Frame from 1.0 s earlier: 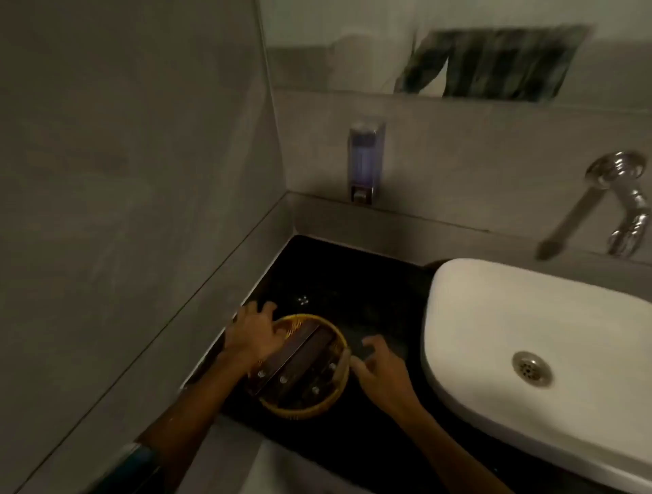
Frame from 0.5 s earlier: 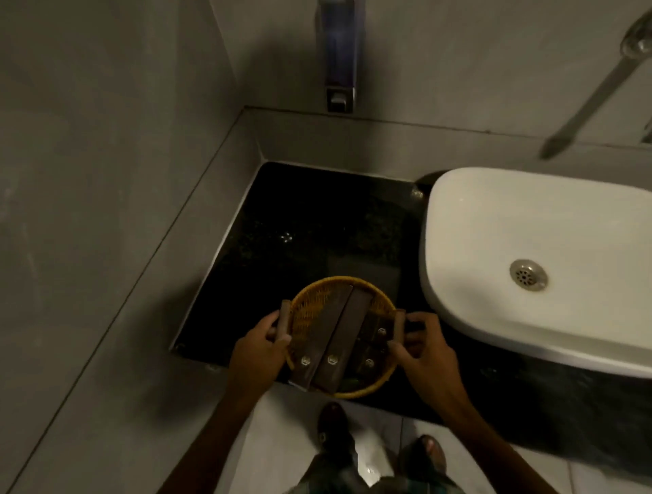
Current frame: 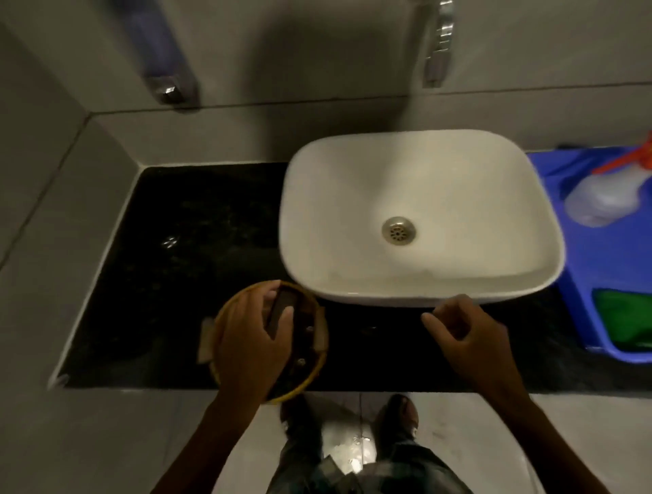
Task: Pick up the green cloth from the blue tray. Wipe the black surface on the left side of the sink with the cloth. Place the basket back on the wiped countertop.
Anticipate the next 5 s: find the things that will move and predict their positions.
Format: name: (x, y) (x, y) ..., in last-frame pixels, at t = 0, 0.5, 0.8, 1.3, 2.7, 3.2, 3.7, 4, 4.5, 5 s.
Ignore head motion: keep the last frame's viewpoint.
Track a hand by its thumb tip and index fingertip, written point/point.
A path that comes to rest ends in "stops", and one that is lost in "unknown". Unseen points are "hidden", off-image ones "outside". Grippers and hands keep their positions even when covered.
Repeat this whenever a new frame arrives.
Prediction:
round wicker basket with toiletries: (271, 342) (270, 329) (270, 329) (270, 329) (270, 329) (270, 329) (270, 329) (278, 341) (197, 307) (198, 287)
folded green cloth: (626, 319) (648, 318) outside (534, 250) (223, 233) (157, 239) (185, 209) stops
left hand: (288, 306)/(277, 284) (631, 340)/(640, 325) (623, 347)/(632, 324) (451, 246)/(447, 226) (242, 241)/(237, 219) (170, 246)/(165, 232) (203, 258)/(202, 236) (219, 332)/(214, 302) (138, 309)/(125, 278) (172, 220)/(167, 210)
right hand: (421, 320)/(435, 322) (643, 323)/outside (631, 319)/(650, 311) (497, 249)/(507, 207) (269, 223)/(283, 211) (268, 224)/(283, 210) (254, 282)/(251, 251) (313, 331)/(319, 321) (225, 303)/(214, 282) (226, 281)/(228, 259)

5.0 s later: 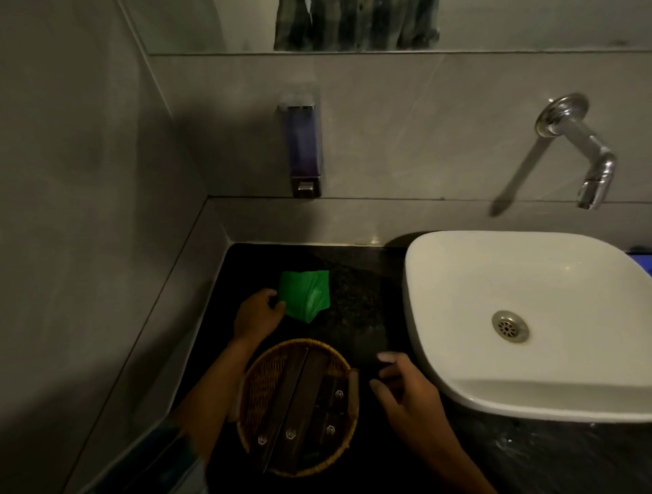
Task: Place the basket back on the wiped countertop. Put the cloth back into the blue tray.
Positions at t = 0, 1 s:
folded green cloth: (305, 294) outside
left hand: (282, 305)/(272, 293) outside
right hand: (372, 384)/(375, 359) outside

